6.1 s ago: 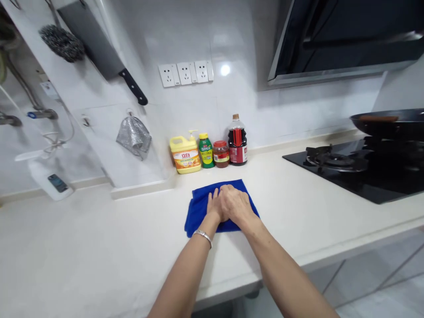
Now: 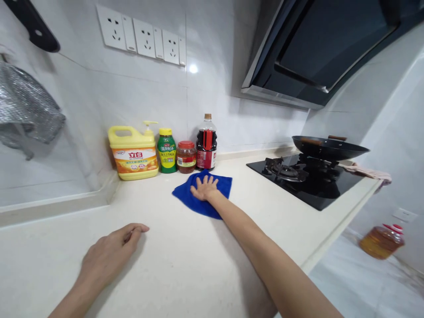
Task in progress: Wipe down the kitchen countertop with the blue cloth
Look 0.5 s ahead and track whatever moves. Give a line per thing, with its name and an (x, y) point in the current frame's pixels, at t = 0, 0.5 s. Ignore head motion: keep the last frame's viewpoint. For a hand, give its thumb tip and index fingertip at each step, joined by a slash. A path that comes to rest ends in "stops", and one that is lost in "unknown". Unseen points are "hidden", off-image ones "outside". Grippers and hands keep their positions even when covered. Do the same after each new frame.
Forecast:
blue cloth: (203, 192) (150, 255)
left hand: (136, 228)/(143, 231) (117, 217)/(125, 212)
right hand: (190, 186)/(198, 178) (124, 271)/(119, 242)

